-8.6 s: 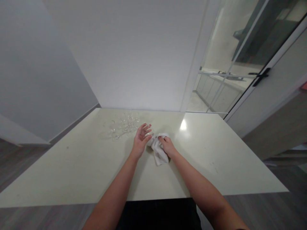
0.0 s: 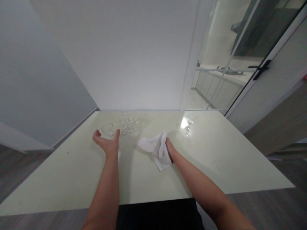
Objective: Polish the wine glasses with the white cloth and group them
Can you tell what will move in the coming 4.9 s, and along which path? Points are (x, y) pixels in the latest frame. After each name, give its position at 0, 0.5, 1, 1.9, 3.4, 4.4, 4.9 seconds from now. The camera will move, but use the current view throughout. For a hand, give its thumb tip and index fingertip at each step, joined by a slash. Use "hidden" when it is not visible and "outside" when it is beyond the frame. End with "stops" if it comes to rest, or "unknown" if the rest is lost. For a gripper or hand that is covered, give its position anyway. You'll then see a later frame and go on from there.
white cloth: (156, 149) hidden hidden (164, 142) stops
clear wine glass: (109, 131) (105, 131) (164, 140) (162, 143) stops
left hand: (119, 131)/(98, 130) (115, 131)/(101, 130) (166, 140)/(164, 138) (163, 137)/(165, 142) (162, 145)/(162, 147) (162, 145)/(162, 145) (162, 143)/(163, 144)

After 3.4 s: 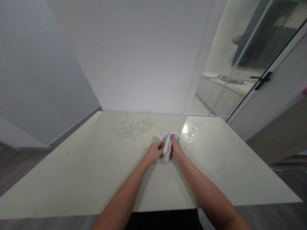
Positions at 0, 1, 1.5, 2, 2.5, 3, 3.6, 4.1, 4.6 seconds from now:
left hand: (165, 149)/(165, 151) (165, 149)/(164, 150) (165, 148)/(166, 148) (166, 150)/(166, 149) (166, 142)/(165, 151) (168, 145)/(165, 153) stops

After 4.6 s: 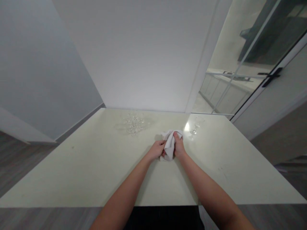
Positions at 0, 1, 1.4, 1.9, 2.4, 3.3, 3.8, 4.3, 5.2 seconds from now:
white cloth: (169, 144) (170, 145) (171, 145) (171, 145) (170, 144) (172, 146) (173, 147) (172, 151) (173, 154)
clear wine glass: (168, 146) (168, 147) (168, 146) (168, 146) (168, 145) (163, 141) (162, 144) stops
left hand: (169, 144)/(169, 149) (169, 141)/(168, 150) (168, 138)/(166, 150) (168, 138)/(166, 150) (168, 140)/(166, 151) (166, 144)/(166, 137) (169, 150)/(165, 138) (169, 144)/(164, 140) (171, 147)/(166, 138)
right hand: (174, 133)/(172, 135) (172, 134)/(170, 137) (172, 135)/(168, 139) (171, 136)/(167, 139) (171, 139)/(168, 139) (167, 140)/(168, 134) (167, 143)/(167, 139) stops

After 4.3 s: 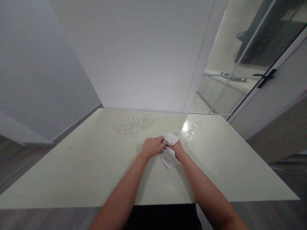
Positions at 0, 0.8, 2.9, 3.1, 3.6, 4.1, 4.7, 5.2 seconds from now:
white cloth: (169, 151) (171, 154) hidden (169, 158) (164, 153) (164, 157) (162, 155) (159, 152)
clear wine glass: (160, 144) (159, 144) (154, 145) (154, 144) (156, 135) (157, 135) (154, 135) (148, 134)
left hand: (166, 143)/(162, 140) (168, 147)/(164, 137) (165, 142)/(162, 144) (163, 140)/(162, 142) (162, 138)/(156, 132) (161, 137)/(161, 132) (161, 136)/(157, 129) (153, 133)/(146, 126)

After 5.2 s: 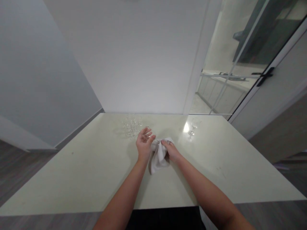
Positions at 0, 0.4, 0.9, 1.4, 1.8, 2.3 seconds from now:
white cloth: (160, 155) (163, 156) (164, 158) (164, 164) (160, 152) (160, 155)
clear wine glass: (149, 137) (150, 137) (148, 135) (188, 134) (192, 133) (192, 134)
left hand: (154, 135)/(147, 129) (157, 138)/(149, 129) (156, 138)/(147, 129) (195, 141)/(186, 129) (200, 139)/(190, 129) (202, 151)/(193, 142)
right hand: (162, 141)/(160, 142) (161, 143)/(160, 143) (161, 142)/(159, 143) (157, 145)/(158, 144) (157, 145)/(157, 147) (155, 147)/(155, 148)

